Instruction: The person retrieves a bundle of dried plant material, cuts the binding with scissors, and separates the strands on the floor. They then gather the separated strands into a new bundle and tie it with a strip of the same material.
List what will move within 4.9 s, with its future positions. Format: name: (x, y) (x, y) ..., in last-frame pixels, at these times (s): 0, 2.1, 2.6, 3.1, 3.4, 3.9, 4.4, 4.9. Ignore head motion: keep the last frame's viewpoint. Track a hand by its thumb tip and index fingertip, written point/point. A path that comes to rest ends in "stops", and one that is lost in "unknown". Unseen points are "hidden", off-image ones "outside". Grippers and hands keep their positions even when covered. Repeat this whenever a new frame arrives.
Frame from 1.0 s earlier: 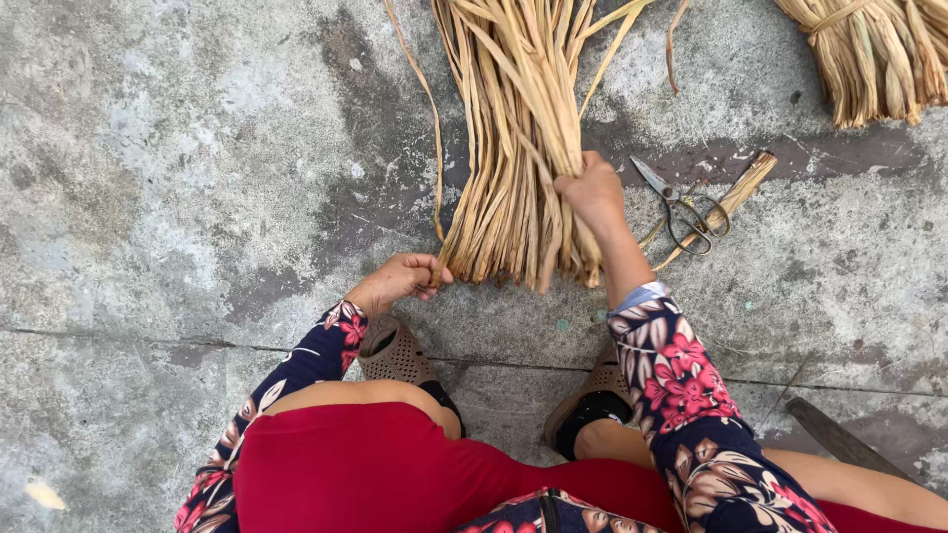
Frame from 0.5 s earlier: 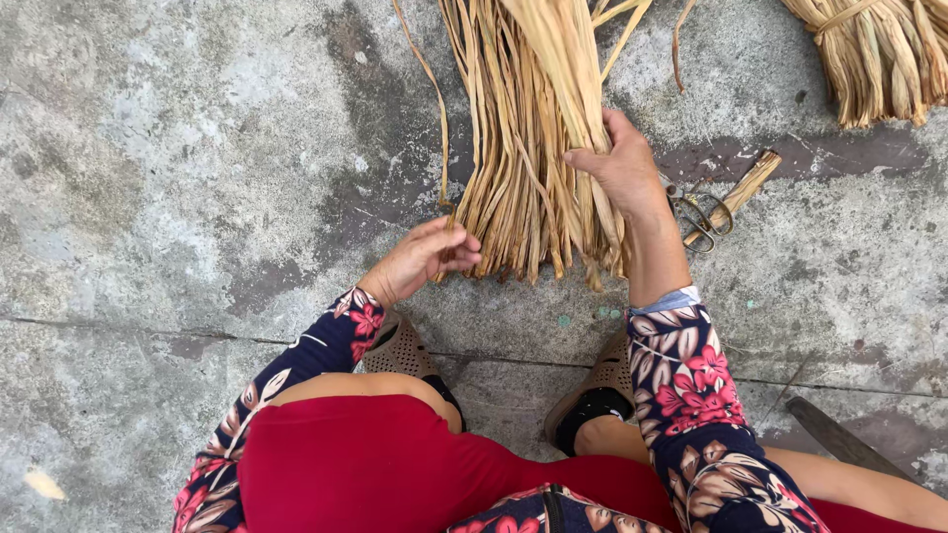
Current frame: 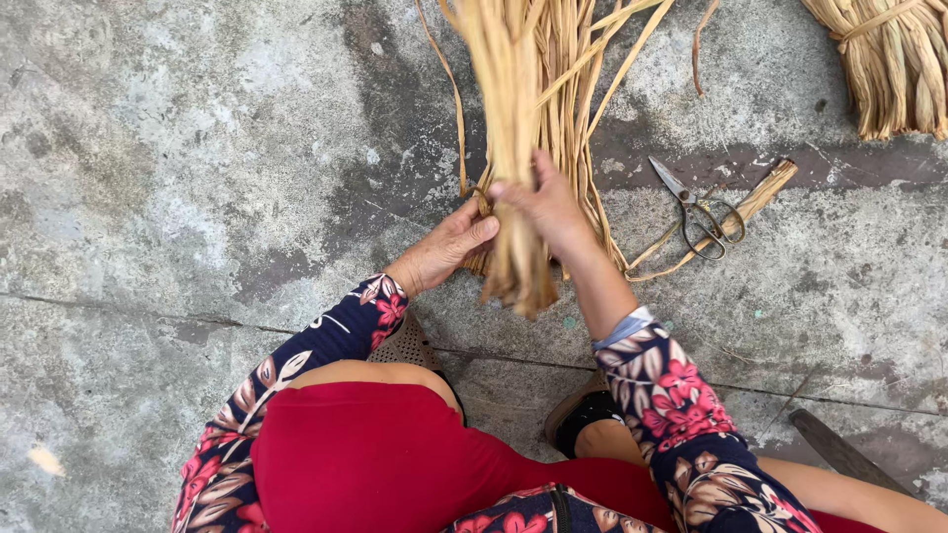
handful of dried plant strands: (510, 126) (81, 103) (49, 106) outside (166, 125) (159, 153) (143, 109) (152, 102)
left hand: (494, 226)/(502, 197) (131, 125)/(120, 107) (84, 81)/(77, 66) (28, 86)/(15, 64) (208, 187)/(204, 182) (175, 188)/(169, 184) (138, 189)/(127, 188) (117, 196)/(65, 198)
right hand: (497, 186)/(510, 158) (527, 180)/(516, 168) (526, 179)/(515, 171) (526, 180)/(514, 172) (527, 178)/(514, 172) stops

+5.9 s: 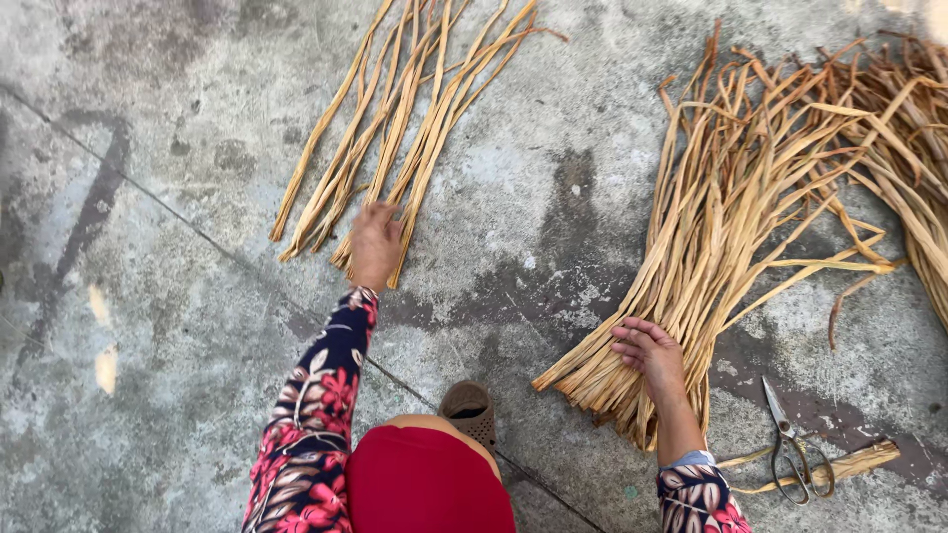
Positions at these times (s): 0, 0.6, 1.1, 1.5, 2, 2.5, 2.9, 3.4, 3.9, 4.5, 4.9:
handful of dried plant strands: (388, 133) (411, 149) stops
handful of dried plant strands: hidden hidden (717, 281) (711, 281) (719, 290) (723, 291) (658, 208) (620, 223) (607, 226) (604, 221) (608, 107)
left hand: (401, 227)/(399, 213) (522, 313)/(530, 300) (554, 344)/(564, 328) (551, 337)/(560, 325) (615, 353)/(615, 322) (622, 396)/(632, 395) (620, 295)/(625, 279) (611, 273)/(622, 260) (601, 273)/(608, 275) (591, 294)/(598, 297) (610, 154)/(612, 140)
right hand: (636, 330)/(625, 321) (698, 322)/(693, 310) (649, 323)/(711, 319) (671, 331)/(686, 327) (679, 309)/(673, 299) (677, 302)/(673, 274) (651, 324)/(634, 288) (619, 317)/(589, 312) (604, 324)/(596, 311) (581, 335)/(573, 327) (579, 340)/(570, 329)

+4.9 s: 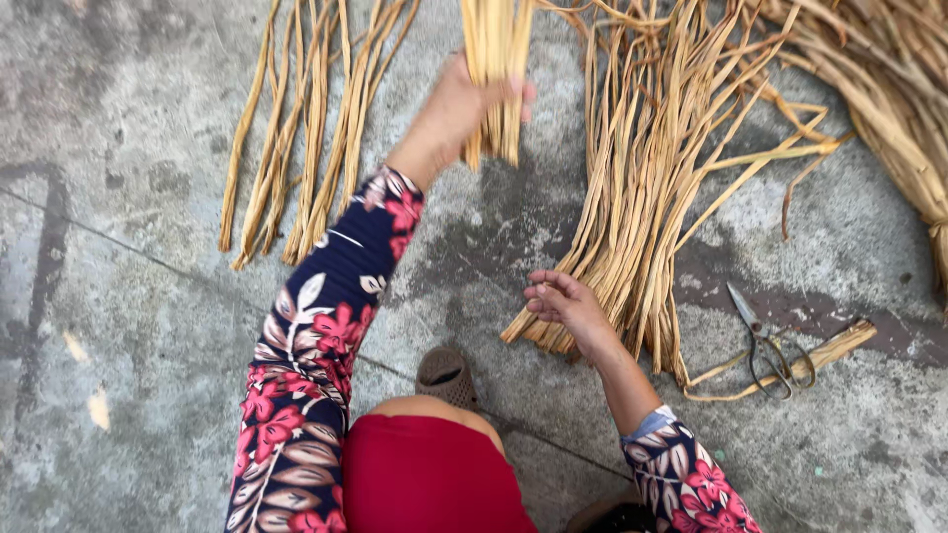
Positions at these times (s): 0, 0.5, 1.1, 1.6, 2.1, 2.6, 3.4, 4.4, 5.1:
handful of dried plant strands: (496, 37) (388, 35) (396, 142) (392, 154) (393, 156) (410, 151) stops
left hand: (516, 88)/(516, 74) (415, 96)/(418, 80) (411, 249)/(410, 243) (386, 238)/(384, 248) (355, 228)/(352, 230) (457, 246)/(458, 236) (513, 314)/(518, 303) (557, 312)/(549, 293) (586, 277)/(589, 249)
right hand: (541, 286)/(533, 278) (555, 282)/(545, 274) (547, 289)/(538, 281) (550, 288)/(542, 280) (563, 282)/(553, 273) (674, 265)/(671, 257) (605, 275)/(646, 256) (602, 273)/(631, 267) (616, 254)/(614, 237)

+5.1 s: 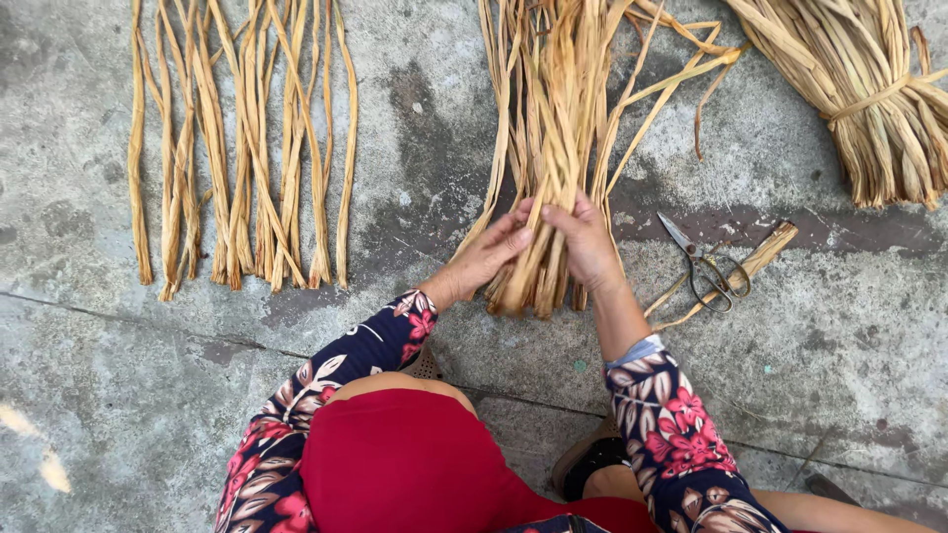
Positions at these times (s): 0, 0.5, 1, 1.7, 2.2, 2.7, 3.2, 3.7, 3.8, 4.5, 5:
handful of dried plant strands: (558, 155) (537, 143) (522, 131) (537, 146) (622, 146) (458, 109) (430, 111) (436, 120) (445, 120) (465, 104) (188, 45)
left hand: (522, 235)/(522, 207) (521, 271)/(536, 266) (506, 264)/(504, 239) (536, 281)/(533, 288) (468, 306)/(476, 309) (454, 205)/(466, 192) (458, 166)/(466, 156) (467, 181)/(479, 163) (472, 177)/(487, 167) (491, 210)/(498, 213) (197, 95)/(216, 63)
right hand: (546, 206)/(542, 189) (523, 217)/(514, 189) (506, 223)/(506, 214) (539, 178)/(533, 164) (744, 7)/outside (518, 195)/(509, 196) (476, 249)/(468, 238) (496, 218)/(490, 209) (495, 214)/(491, 209) (479, 253)/(475, 258) (504, 241)/(499, 235)

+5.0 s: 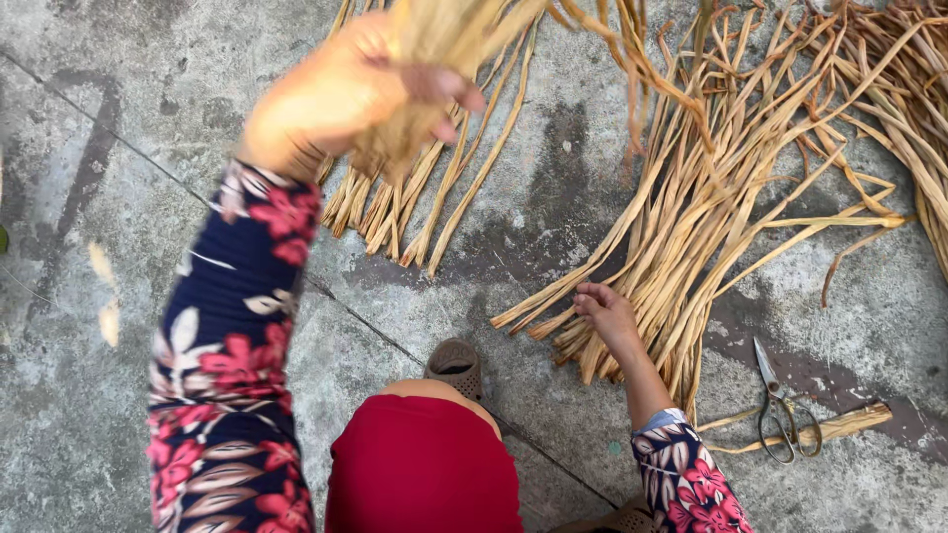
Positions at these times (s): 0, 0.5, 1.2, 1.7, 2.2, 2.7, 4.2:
handful of dried plant strands: (452, 37) (326, 52) (258, 60) (240, 72) (256, 99) (282, 74) (282, 74)
left hand: (447, 85)/(467, 61) outside (260, 135)/(258, 130) (214, 129)/(206, 131) (232, 159)/(216, 140) (308, 168)/(296, 139) (594, 284)/(582, 266)
right hand: (584, 296)/(580, 287) (594, 295)/(586, 293) (605, 302)/(598, 300) (609, 305)/(602, 304) (608, 305)/(601, 304) (596, 297)/(587, 298) (631, 307)/(627, 286)

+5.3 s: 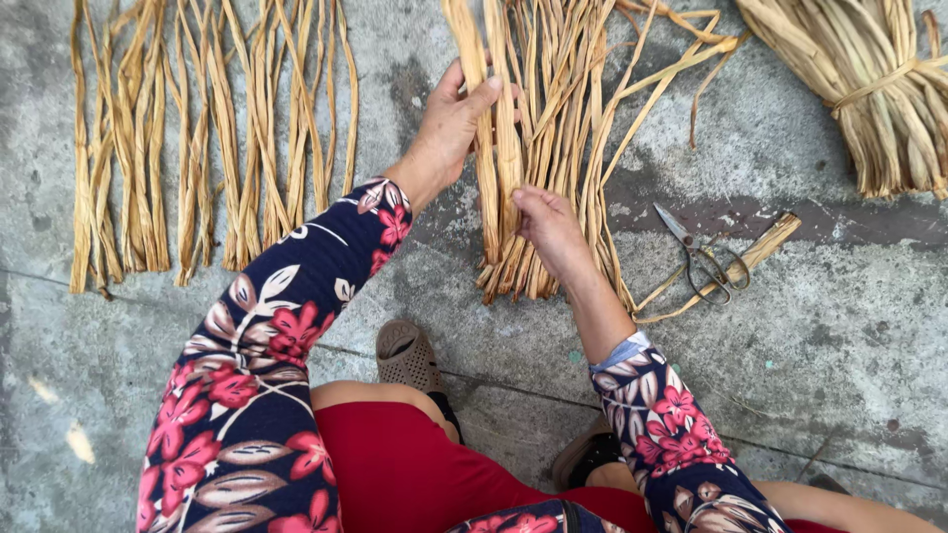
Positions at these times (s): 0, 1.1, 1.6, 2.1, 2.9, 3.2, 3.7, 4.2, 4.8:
handful of dried plant strands: (489, 104) (519, 106) (525, 110) (370, 37) (369, 138) (359, 137) stops
left hand: (495, 80)/(496, 60) (503, 126)/(514, 126) (526, 174)/(525, 174) outside (373, 224)/(357, 217) (370, 210)/(349, 183) (492, 253)/(486, 234) (504, 248)/(499, 240) (502, 230)/(513, 227)
right hand: (513, 189)/(500, 198) (502, 201)/(499, 206) (484, 213)/(473, 222) (489, 220)/(477, 216) (524, 221)/(517, 215) (601, 203)/(604, 194) (545, 235)/(545, 212) (542, 246)/(538, 221) (525, 218)/(531, 202)

